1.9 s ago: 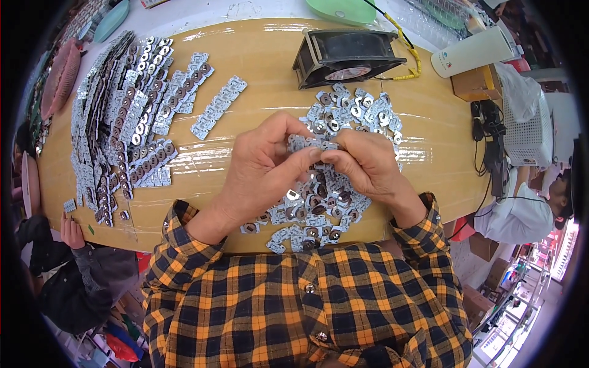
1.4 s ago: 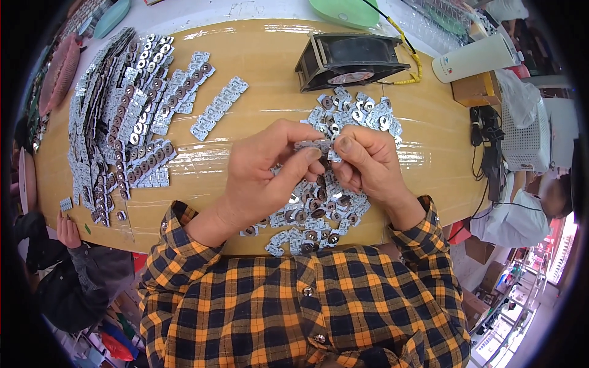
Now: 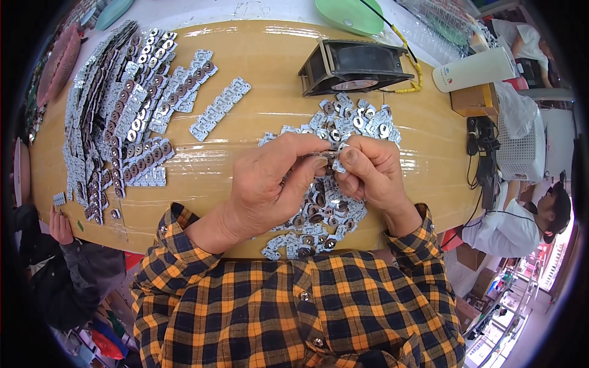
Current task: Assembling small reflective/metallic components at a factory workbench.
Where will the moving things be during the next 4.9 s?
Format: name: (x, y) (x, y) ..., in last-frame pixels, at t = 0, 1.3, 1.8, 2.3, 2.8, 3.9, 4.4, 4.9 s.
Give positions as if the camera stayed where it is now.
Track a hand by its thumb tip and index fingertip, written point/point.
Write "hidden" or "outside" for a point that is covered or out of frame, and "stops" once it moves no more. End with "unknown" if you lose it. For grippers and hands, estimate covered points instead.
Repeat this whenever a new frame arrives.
small circuit board strip with metal discs: (328, 155) (326, 150) (331, 145) (325, 152) (309, 151) (311, 134) (316, 148) (324, 158)
left hand: (316, 161)/(323, 145) (310, 155)/(318, 141) (307, 158)/(323, 142) (312, 157)/(319, 142) (308, 162)/(315, 149) (302, 141)/(307, 129) (312, 158)/(318, 150) (317, 164)/(320, 154)
right hand: (346, 149)/(346, 175) (337, 156)/(342, 172) (346, 145)/(345, 166) (345, 144)/(343, 168) (350, 139)/(343, 162) (343, 141)/(343, 159) (349, 148)/(348, 165) (337, 164)/(341, 173)

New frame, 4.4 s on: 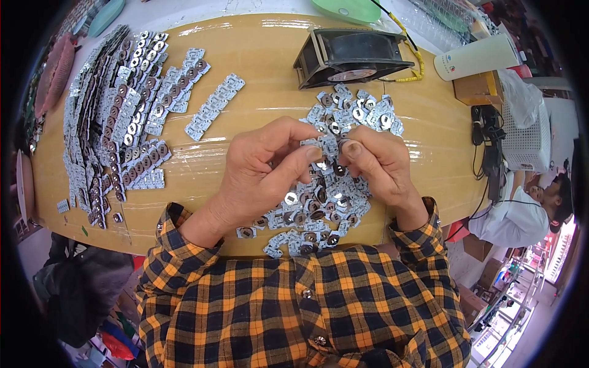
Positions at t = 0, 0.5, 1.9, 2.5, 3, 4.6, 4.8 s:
small circuit board strip with metal discs: (315, 144) (324, 153) (327, 153) (351, 129) hidden (323, 140) (331, 144)
left hand: (312, 153)/(318, 145) (317, 160)/(320, 150) (313, 153)/(319, 143) (324, 143)/(317, 134) (340, 139)/(330, 133) (313, 144)/(317, 135) (320, 144)/(326, 137)
right hand: (350, 142)/(350, 159) (338, 159)/(343, 168) (340, 147)/(346, 173) (364, 129)/(374, 149) (356, 121)/(351, 122) (322, 140)/(328, 147) (341, 133)/(340, 159)

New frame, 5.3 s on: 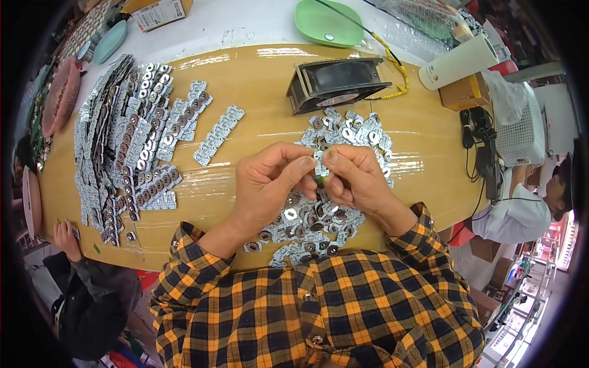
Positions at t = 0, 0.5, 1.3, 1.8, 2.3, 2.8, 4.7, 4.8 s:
pile of small metallic circuit board pieces: (320, 201) (320, 201) (314, 186) (327, 184) (337, 170) (331, 178) (424, 165) (424, 164)
left hand: (310, 165)/(314, 162) (332, 182)/(318, 176) (308, 261)/(290, 192) (315, 251)/(312, 194) unknown
right hand: (331, 153)/(335, 179) (359, 150)/(359, 155) (350, 175)/(349, 172) (326, 239)/(333, 233) (400, 136)/(404, 132) (379, 170)/(393, 130) (400, 155)/(403, 120) (400, 156)/(402, 120)

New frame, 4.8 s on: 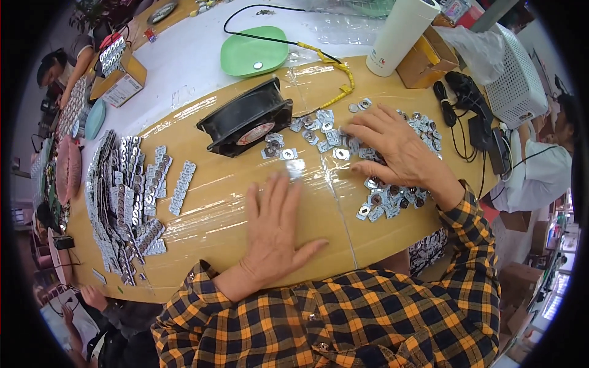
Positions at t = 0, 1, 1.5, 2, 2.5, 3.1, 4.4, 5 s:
pile of small metallic circuit board pieces: (391, 166) (385, 159) (390, 160) (386, 162) (391, 174) (414, 164) (459, 191) (462, 199)
left hand: (313, 229)/(281, 176) (338, 217)/(315, 147) (342, 214)/(320, 143) (335, 212)/(311, 144) (369, 218)/(368, 139) (398, 227)/(399, 153) (443, 232)/(470, 205) (451, 239)/(470, 225)
right hand: (358, 165)/(351, 126) (326, 181)/(315, 133) (325, 181)/(312, 130) (344, 171)/(330, 137) (385, 146)/(380, 117) (429, 164)/(434, 130) (468, 228)/(469, 228) (491, 207)/(483, 216)

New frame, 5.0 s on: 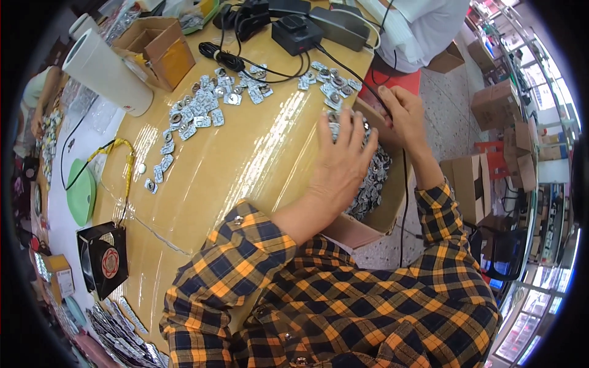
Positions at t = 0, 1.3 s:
pile of small metallic circuit board pieces: (339, 115) (239, 139)
left hand: (364, 163)/(373, 131) (228, 160)/(189, 117)
right hand: (385, 90)/(384, 106) (255, 109)/(247, 89)

